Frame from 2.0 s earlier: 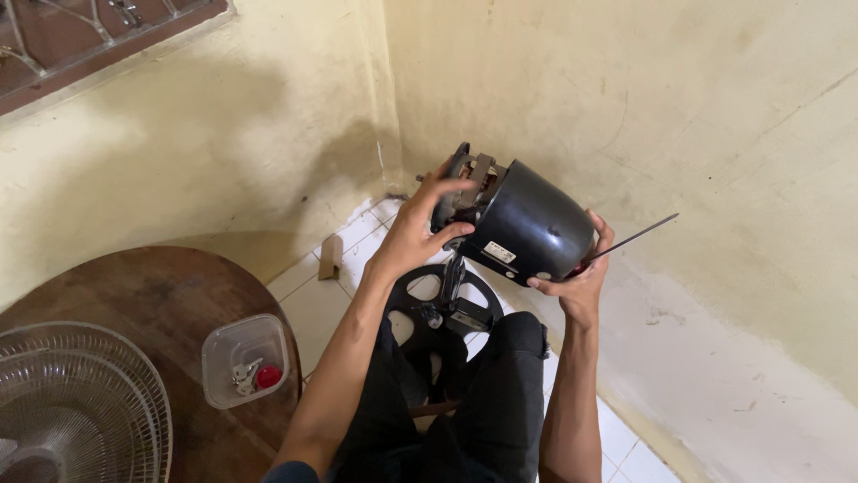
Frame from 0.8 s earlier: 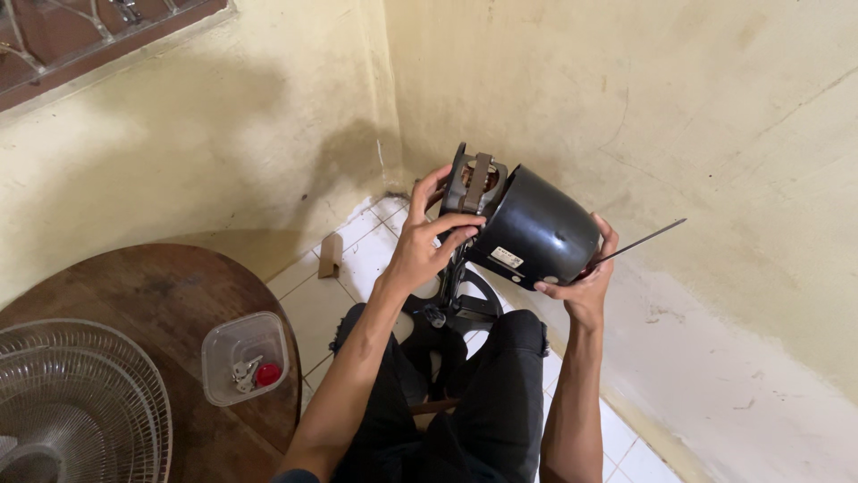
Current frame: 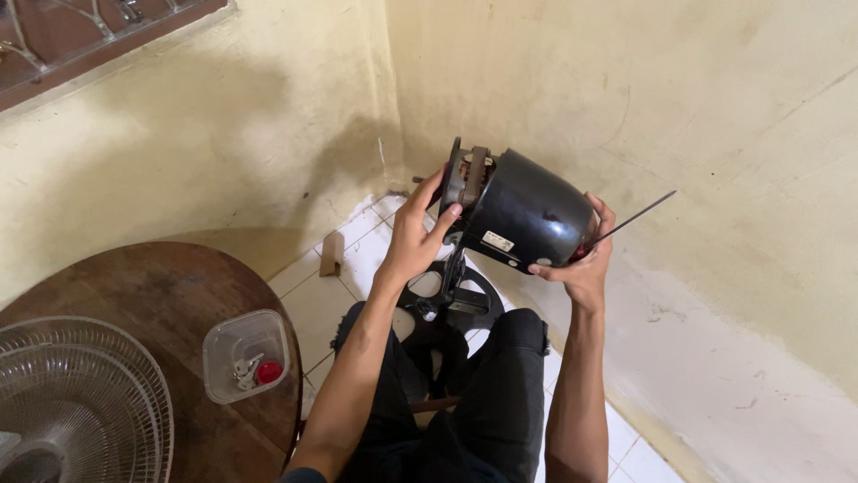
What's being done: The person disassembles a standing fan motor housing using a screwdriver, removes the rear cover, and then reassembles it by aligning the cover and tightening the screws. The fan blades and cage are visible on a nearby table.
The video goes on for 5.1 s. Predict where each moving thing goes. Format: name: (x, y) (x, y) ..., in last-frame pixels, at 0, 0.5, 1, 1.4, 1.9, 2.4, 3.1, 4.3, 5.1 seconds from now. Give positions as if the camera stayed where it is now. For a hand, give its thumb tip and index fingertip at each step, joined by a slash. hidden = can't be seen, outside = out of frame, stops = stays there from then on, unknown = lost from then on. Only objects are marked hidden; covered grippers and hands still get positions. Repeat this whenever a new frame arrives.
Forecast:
black plastic motor cover: (530, 213) (507, 207) (500, 202) (495, 201) (482, 201) (479, 200) (469, 204) stops
red-handled screwdriver: (617, 228) (593, 227) (584, 224) (582, 235) (529, 262) (543, 253) (514, 250) (517, 224) (527, 220)
fan motor on black stand: (465, 181) (455, 177) (451, 179) (450, 167) (460, 146) (470, 142) (484, 145) (476, 142) (465, 146)
left hand: (459, 207)/(447, 164) (444, 196)/(447, 166) (455, 196)/(450, 164) (436, 187)/(445, 165) (473, 161)/(464, 150) (467, 151)/(471, 147) (459, 141)/(466, 155) (457, 133)/(468, 151) (417, 127)/(453, 148)
right hand: (529, 267)/(587, 195) (508, 261)/(571, 190) (503, 258)/(560, 186) (492, 258)/(558, 190) (450, 249)/(542, 204) (509, 245)/(514, 227) (500, 243)/(495, 252) (487, 226)/(490, 235) (507, 230)/(495, 242)

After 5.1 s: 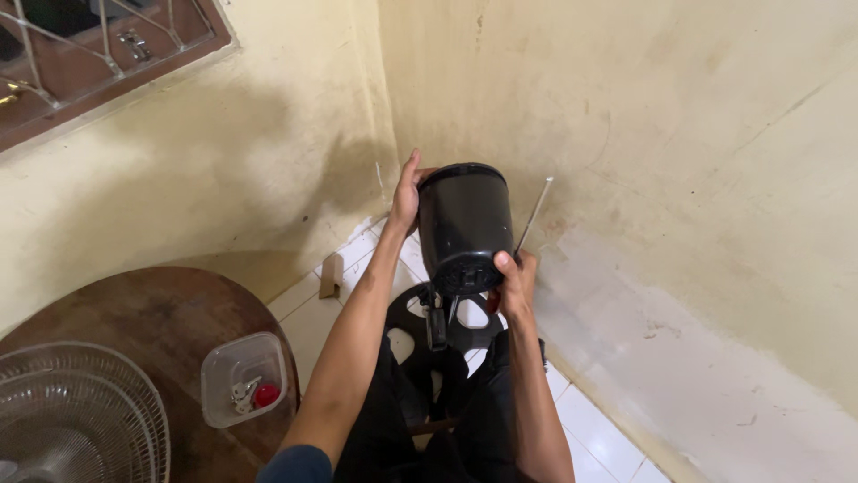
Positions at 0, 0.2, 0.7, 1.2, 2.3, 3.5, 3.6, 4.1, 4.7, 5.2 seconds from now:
black plastic motor cover: (465, 228) (469, 227) (467, 231) (469, 221) (471, 218) (467, 214) (470, 214) (486, 217) (496, 212) (488, 209)
red-handled screwdriver: (521, 241) (526, 242) (525, 245) (506, 247) (521, 248) (499, 249) (502, 246) (548, 241) (545, 257) (540, 232)
fan motor on black stand: (461, 170) (464, 170) (451, 176) (457, 166) (450, 167) (441, 168) (445, 167) (443, 195) (445, 202) (437, 208)
left hand: (414, 154)/(450, 172) (410, 152)/(449, 176) (418, 189)/(432, 187) (431, 178)/(437, 181) (428, 166)/(445, 181) (401, 196)/(427, 206) (403, 197)/(424, 209) (442, 252)/(443, 223) (449, 250)/(437, 212) (452, 253)/(433, 217)
right hand: (502, 252)/(492, 264) (506, 251)/(498, 265) (515, 248)/(501, 263) (437, 276)/(525, 223) (458, 259)/(525, 215) (447, 248)/(529, 220) (448, 249)/(528, 220) (488, 252)/(552, 210) (507, 253)/(541, 228) (491, 244)/(518, 223)

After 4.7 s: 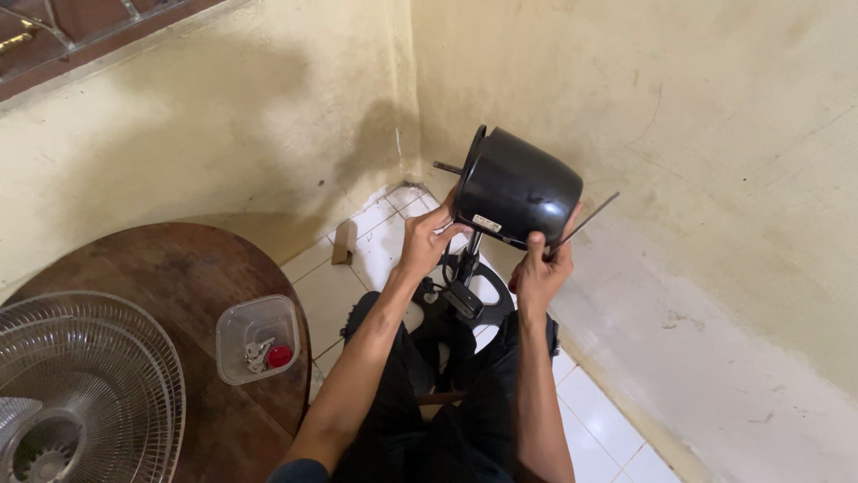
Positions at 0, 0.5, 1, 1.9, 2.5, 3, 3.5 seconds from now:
black plastic motor cover: (520, 188) (513, 184) (520, 178) (503, 164) (496, 162) (495, 159) (491, 174)
red-handled screwdriver: (567, 237) (565, 211) (550, 222) (557, 188) (558, 181) (557, 180) (515, 231)
fan motor on black stand: (468, 173) (459, 179) (462, 186) (490, 208) (489, 213) (492, 214) (508, 220)
left hand: (467, 224)/(458, 183) (470, 227)/(455, 188) (481, 234)/(469, 211) (471, 212)/(489, 114) (463, 210)/(491, 121) (440, 198)/(468, 116) (469, 217)/(454, 139)
right hand: (528, 231)/(565, 207) (513, 220)/(541, 201) (478, 230)/(591, 187) (522, 224)/(545, 148) (521, 228)/(540, 137) (517, 217)/(535, 134) (471, 251)/(568, 178)

